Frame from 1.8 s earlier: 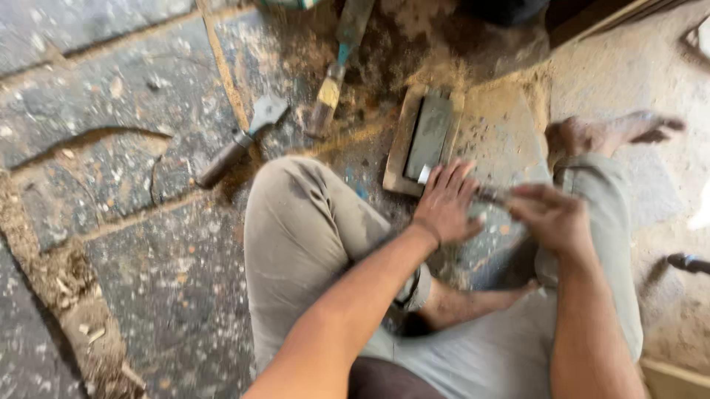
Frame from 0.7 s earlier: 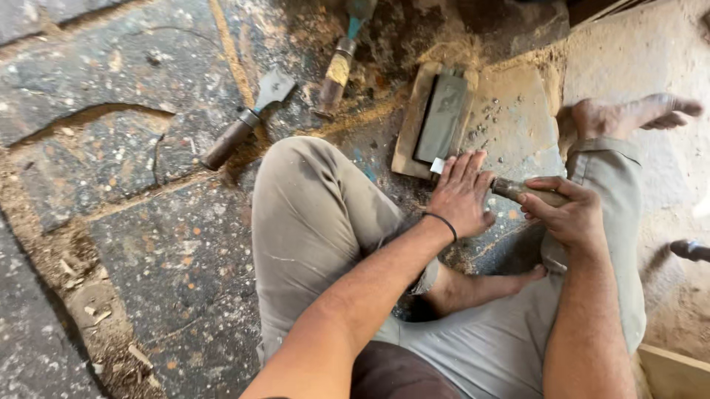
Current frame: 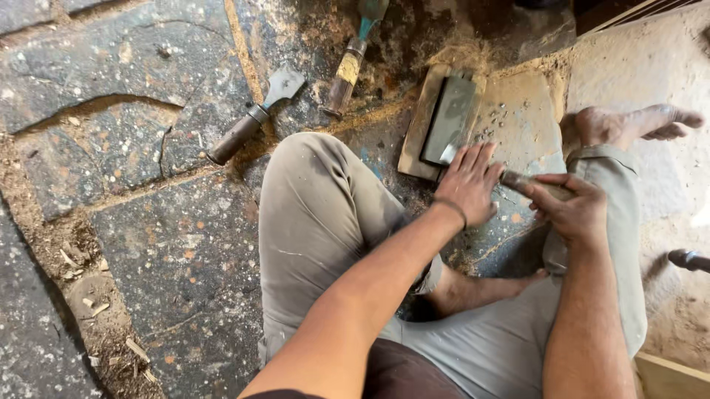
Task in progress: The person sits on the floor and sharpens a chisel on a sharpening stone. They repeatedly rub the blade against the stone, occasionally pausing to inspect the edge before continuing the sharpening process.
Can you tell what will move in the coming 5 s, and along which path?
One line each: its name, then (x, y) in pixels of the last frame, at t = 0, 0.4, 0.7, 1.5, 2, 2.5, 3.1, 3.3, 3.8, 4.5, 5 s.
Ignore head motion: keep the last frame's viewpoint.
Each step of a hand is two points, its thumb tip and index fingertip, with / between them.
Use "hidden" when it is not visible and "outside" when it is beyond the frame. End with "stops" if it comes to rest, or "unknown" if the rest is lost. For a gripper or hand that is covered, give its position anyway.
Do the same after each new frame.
narrow chisel with plain wooden handle: (508, 177) (512, 177) (516, 156) (503, 161) (497, 173) (495, 171) (502, 159) (504, 148) (478, 158) (472, 181) (473, 177)
left hand: (493, 190)/(498, 152) (491, 196)/(498, 155) (489, 187)/(499, 150) (482, 191)/(489, 152) (479, 182)/(489, 143) (484, 193)/(486, 150) (487, 185)/(496, 138) (472, 174)/(498, 135) (455, 188)/(451, 138) (465, 216)/(464, 156) (468, 213)/(475, 150)
right hand: (532, 177)/(540, 170) (532, 176)/(543, 170) (529, 172)/(540, 167) (519, 175)/(533, 171) (518, 166)/(531, 164) (513, 170)/(526, 170) (520, 165)/(537, 155) (516, 181)/(530, 156) (507, 177)/(502, 155) (482, 204)/(470, 169) (490, 200)/(476, 168)

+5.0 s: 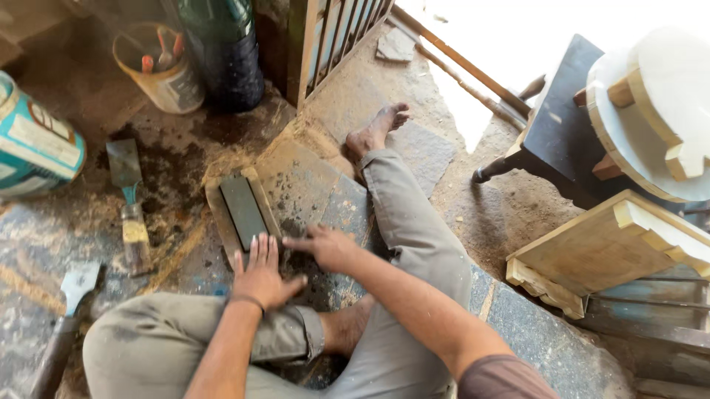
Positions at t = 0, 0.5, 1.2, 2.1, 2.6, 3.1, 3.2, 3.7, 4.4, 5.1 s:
narrow chisel with plain wooden handle: (287, 243) (310, 275) (306, 312) (303, 278) (307, 289) (303, 290) (304, 289) (298, 235) (297, 226) (292, 223)
left hand: (303, 270)/(271, 226) (278, 283)/(280, 264) (269, 314)/(260, 303) (267, 273)/(266, 269) (269, 276)/(269, 266) (270, 270)/(266, 259) (268, 270)/(262, 258) (297, 263)/(291, 235) (300, 246)/(275, 216) (297, 235)/(268, 210)
right hand: (317, 245)/(285, 235) (327, 289)/(307, 268) (324, 331)/(311, 309) (320, 298)/(317, 284) (313, 310)/(312, 298) (306, 308)/(306, 296) (306, 306)/(306, 295) (312, 249)/(314, 241) (317, 219)/(311, 201) (307, 213)/(303, 195)

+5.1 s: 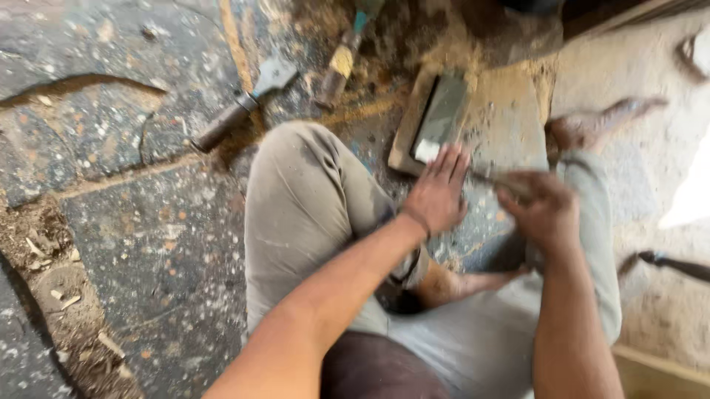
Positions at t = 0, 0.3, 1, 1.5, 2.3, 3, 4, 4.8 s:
narrow chisel with plain wooden handle: (477, 174) (481, 187) (485, 171) (479, 184) (482, 180) (483, 182) (489, 152) (482, 171)
left hand: (467, 186)/(468, 140) (469, 200)/(468, 151) (474, 202)/(470, 145) (475, 205)/(467, 149) (483, 205)/(471, 149) (481, 209)/(472, 149) (478, 200)/(469, 143) (460, 193)/(476, 158)
right hand: (505, 181)/(519, 162) (505, 195)/(519, 175) (507, 190)/(520, 171) (503, 194)/(517, 176) (507, 193)/(520, 178) (506, 193)/(518, 178) (504, 189)/(519, 172) (501, 194)/(494, 168)

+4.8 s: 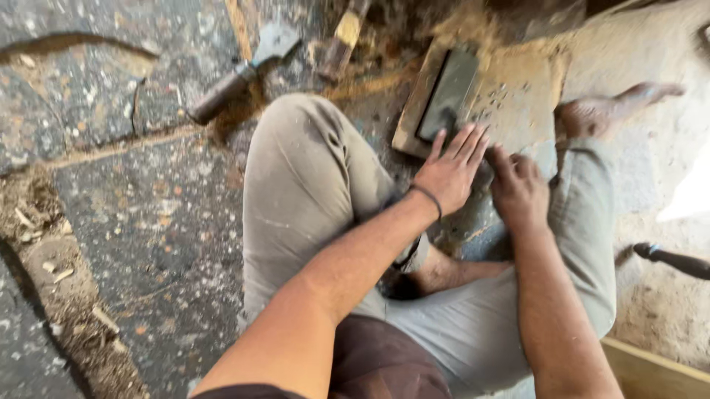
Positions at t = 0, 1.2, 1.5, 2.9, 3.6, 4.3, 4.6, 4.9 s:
narrow chisel with plain wooden handle: (488, 153) (469, 143) (460, 164) hidden (441, 256) (426, 174) outside outside
left hand: (464, 175)/(483, 139) (448, 192)/(454, 129) (450, 199)/(455, 134) unknown
right hand: (505, 177)/(501, 150) (469, 179)/(464, 149) (472, 187)/(460, 152) unknown

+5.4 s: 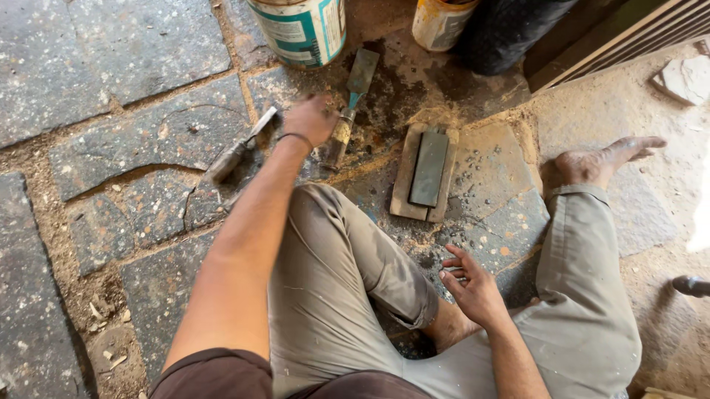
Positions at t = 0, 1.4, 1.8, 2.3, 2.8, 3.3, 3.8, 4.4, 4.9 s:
wide chisel with teal neck and yellow-banded handle: (349, 111) (423, 238) (426, 249) (419, 237) (445, 223) (455, 221) (451, 215) (463, 241) (494, 256)
left hand: (329, 122)/(324, 101) (475, 233)/(470, 210) (488, 243)/(485, 218) (483, 235)/(487, 206) (492, 220)/(491, 191) (493, 205)/(491, 178) (494, 198)/(489, 172) (493, 226)/(487, 198) (509, 240)/(504, 213)
right hand: (442, 276)/(449, 246) (443, 282)/(449, 259) (455, 296)/(467, 272) (439, 293)/(450, 273) (454, 284)/(461, 261) (473, 267)/(474, 250) (471, 256)/(473, 239) (491, 272)/(485, 256) (537, 278)/(529, 266)

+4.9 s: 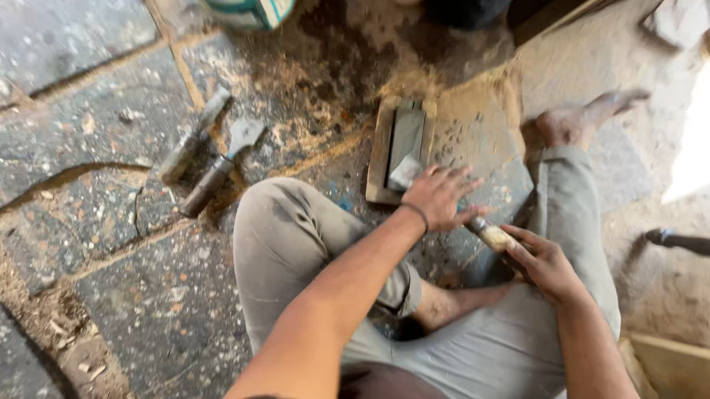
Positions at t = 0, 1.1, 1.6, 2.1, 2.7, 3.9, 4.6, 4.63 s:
wide chisel with teal neck and yellow-banded handle: (468, 218) (473, 217) (483, 202) (488, 192) (451, 176) (456, 237) (432, 200) (429, 211)
left hand: (483, 210)/(480, 175) (480, 201)/(473, 169) (489, 177)/(482, 147) (489, 174)/(482, 140) (472, 173)/(467, 139) (473, 196)/(473, 164) stops
right hand: (510, 243)/(503, 229) (519, 260)/(529, 238) (525, 240)/(532, 221) (532, 234)/(538, 216) (493, 229)/(502, 215) (482, 272)/(494, 245) (434, 266)/(445, 239) (433, 268)/(443, 241)

